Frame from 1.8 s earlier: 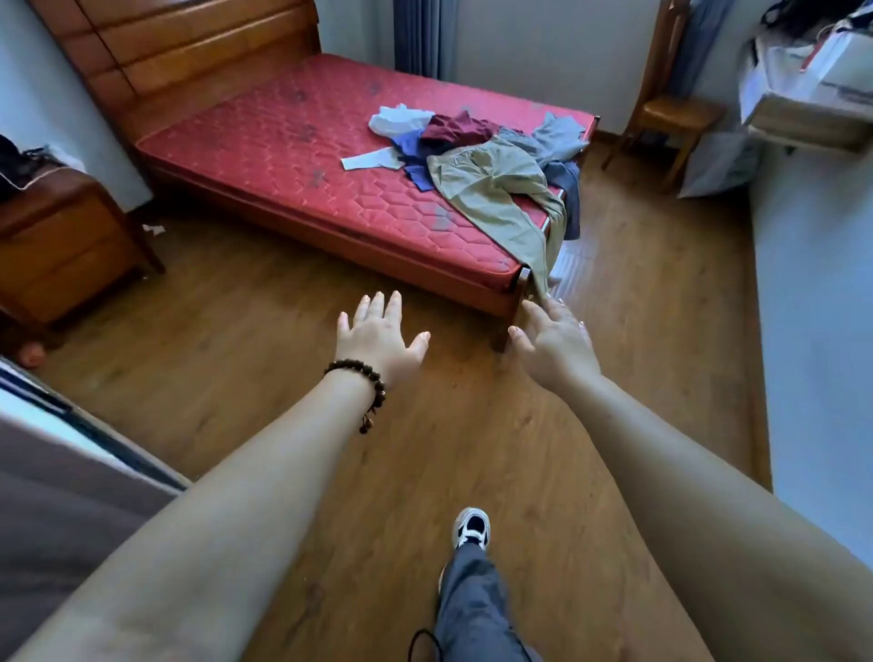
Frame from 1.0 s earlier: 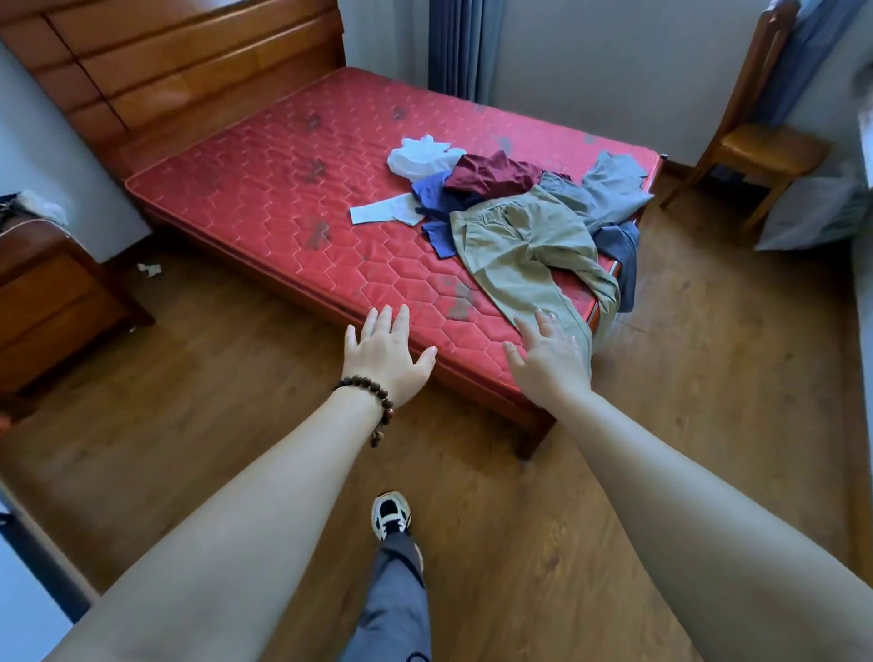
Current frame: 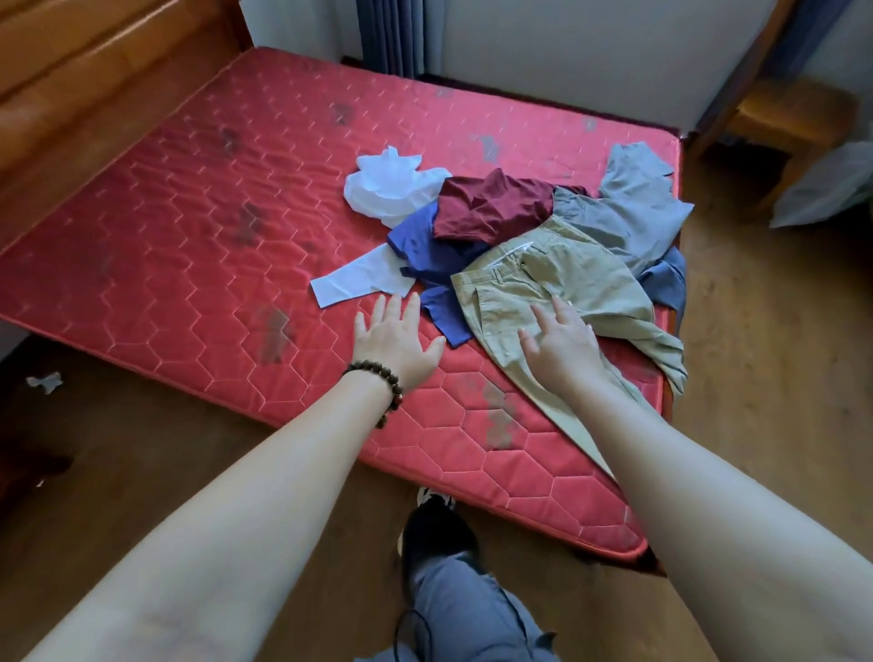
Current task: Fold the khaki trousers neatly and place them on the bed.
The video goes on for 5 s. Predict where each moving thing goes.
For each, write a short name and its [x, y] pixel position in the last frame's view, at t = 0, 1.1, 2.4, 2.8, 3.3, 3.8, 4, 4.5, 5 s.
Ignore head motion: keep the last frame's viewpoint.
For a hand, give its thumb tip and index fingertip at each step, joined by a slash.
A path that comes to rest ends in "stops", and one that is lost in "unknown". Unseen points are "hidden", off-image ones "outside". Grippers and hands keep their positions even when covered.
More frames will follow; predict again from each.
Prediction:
khaki trousers: [557, 289] [557, 289] [550, 297] [534, 167] outside outside outside outside outside
left hand: [439, 333]/[410, 290] [461, 260]/[456, 237] [488, 248]/[474, 243] [482, 66]/[463, 57] outside outside outside outside outside
right hand: [522, 327]/[535, 301] [526, 251]/[537, 240] [564, 235]/[571, 232] [617, 79]/[631, 79] outside outside outside outside outside

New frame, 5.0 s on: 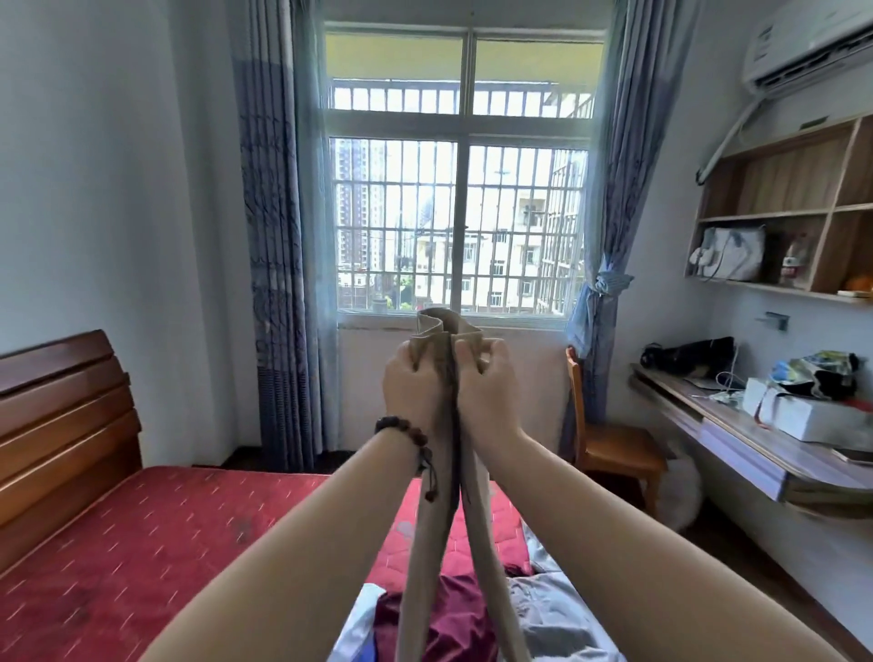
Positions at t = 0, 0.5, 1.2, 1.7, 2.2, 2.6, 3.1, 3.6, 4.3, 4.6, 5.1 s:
khaki trousers: [443, 478] [441, 475] [431, 474] [404, 469] [359, 515] outside hidden hidden outside outside outside
left hand: [434, 347]/[441, 353] [410, 305]/[413, 300] [384, 251]/[377, 249] [326, 232]/[324, 226] [310, 367]/[316, 368] [83, 514]/[112, 549] unknown
right hand: [462, 338]/[461, 350] [486, 331]/[519, 301] [481, 395]/[482, 374] [485, 468]/[479, 457] [447, 287]/[449, 286] [392, 366]/[423, 391] unknown

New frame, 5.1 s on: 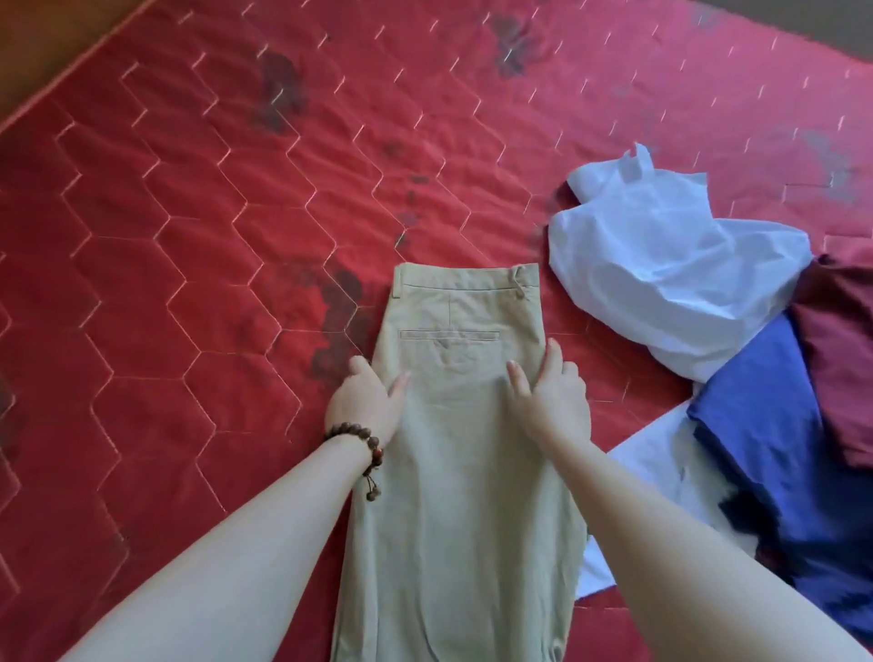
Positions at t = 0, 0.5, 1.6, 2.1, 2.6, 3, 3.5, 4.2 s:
khaki trousers: [464, 498] [458, 439] [502, 429] [509, 423] [489, 419] [477, 436] stops
left hand: [406, 368]/[367, 373] [404, 281]/[359, 258] [446, 370]/[433, 320] [445, 344]/[446, 319] [452, 284]/[448, 247] [421, 278]/[437, 251] [442, 284]/[452, 251] [445, 537]/[453, 479]
right hand: [514, 360]/[551, 341] [526, 280]/[562, 254] [447, 235]/[462, 231] [492, 222]/[497, 235] [522, 227]/[532, 231] [490, 261]/[500, 232] [487, 297]/[509, 264] [458, 516]/[474, 467]

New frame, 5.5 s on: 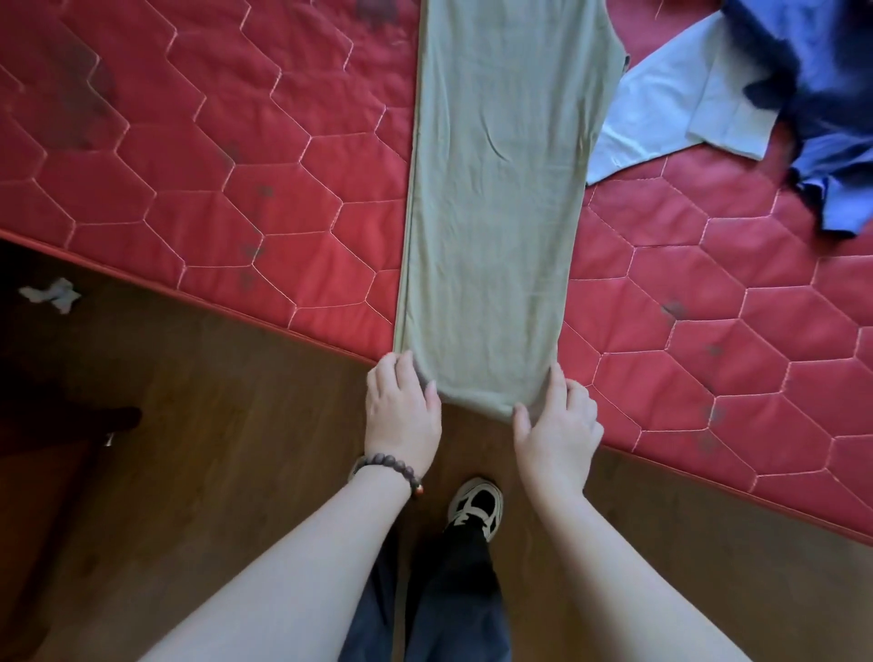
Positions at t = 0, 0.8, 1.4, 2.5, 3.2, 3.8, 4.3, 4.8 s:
khaki trousers: [498, 177] [498, 181] [494, 188] [496, 201] [499, 178] stops
left hand: [429, 383]/[408, 353] [393, 348]/[394, 358] [405, 242]/[400, 251] [421, 93]/[418, 103] [437, 37]/[430, 16] [474, 69]/[455, 15] [474, 78]/[462, 21] [469, 59]/[469, 14]
right hand: [521, 405]/[558, 364] [533, 389]/[536, 398] [554, 264]/[552, 272] [581, 111]/[586, 126] [564, 81]/[576, 58] [492, 23]/outside outside [541, 66]/[573, 33]

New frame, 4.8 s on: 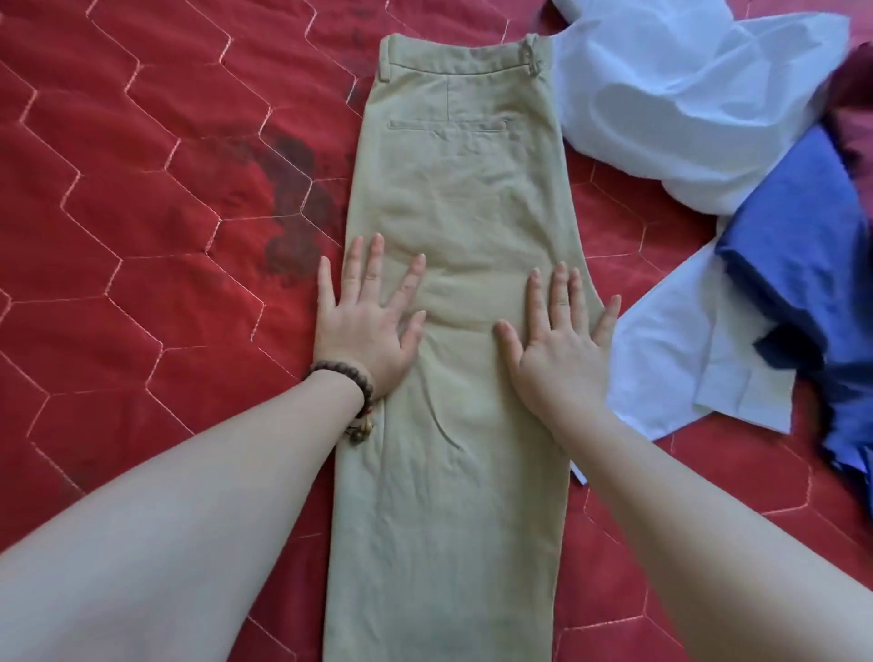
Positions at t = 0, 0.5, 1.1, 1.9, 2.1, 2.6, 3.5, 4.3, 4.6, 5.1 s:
khaki trousers: [461, 362] [461, 362] [461, 362] [453, 395] [453, 419] [462, 371] [460, 389] [466, 365] [462, 356] [454, 378]
left hand: [417, 311]/[414, 256] [429, 550]/[425, 476] outside outside outside [366, 651]/outside [384, 525]/[393, 525] [375, 388]/[366, 405] [355, 403]/[362, 455] [330, 616]/outside
right hand: [510, 318]/[544, 272] [421, 583]/[456, 500] outside outside outside [524, 648]/[512, 648] [527, 558]/[532, 546] [526, 405]/[527, 405] [531, 407]/[526, 441] outside/[499, 661]

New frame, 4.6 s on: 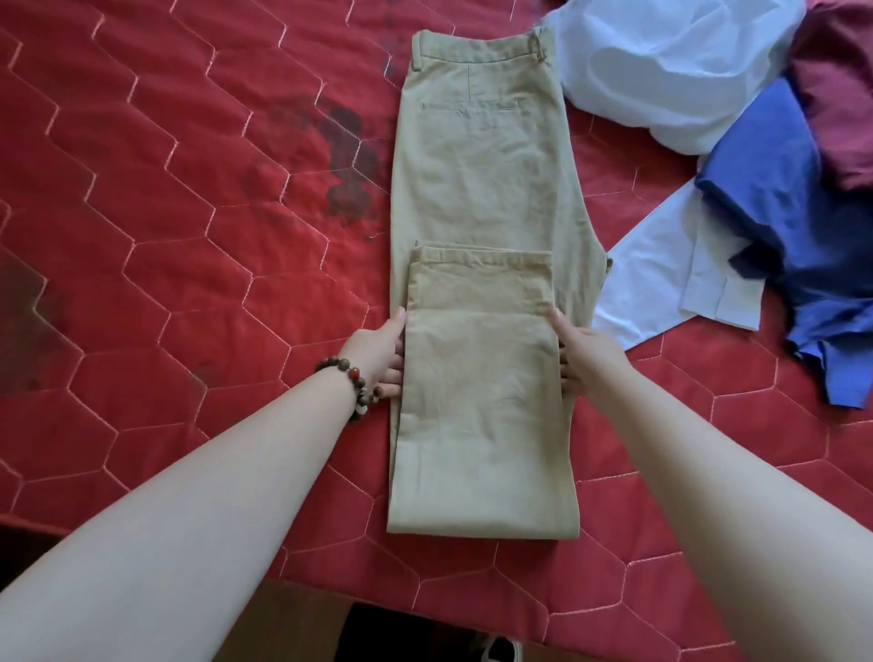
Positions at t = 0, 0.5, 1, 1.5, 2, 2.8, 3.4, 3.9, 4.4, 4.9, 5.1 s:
khaki trousers: [484, 293] [481, 314] [483, 312] [479, 307] [483, 294] stops
left hand: [408, 309]/[413, 356] [400, 461]/[419, 505] [411, 497]/[391, 525] [420, 342]/[416, 354] [409, 304]/[391, 306] [468, 395]/[464, 345] [465, 493]/[455, 436] [453, 457]/[429, 403] [457, 301]/[458, 249] stops
right hand: [546, 308]/[543, 341] [547, 497]/[528, 502] [540, 505]/[537, 517] [542, 347]/[542, 351] [556, 310]/[554, 316] [472, 389]/[482, 345] [475, 487]/[482, 434] [481, 471]/[489, 424] [503, 298]/[510, 253] stops

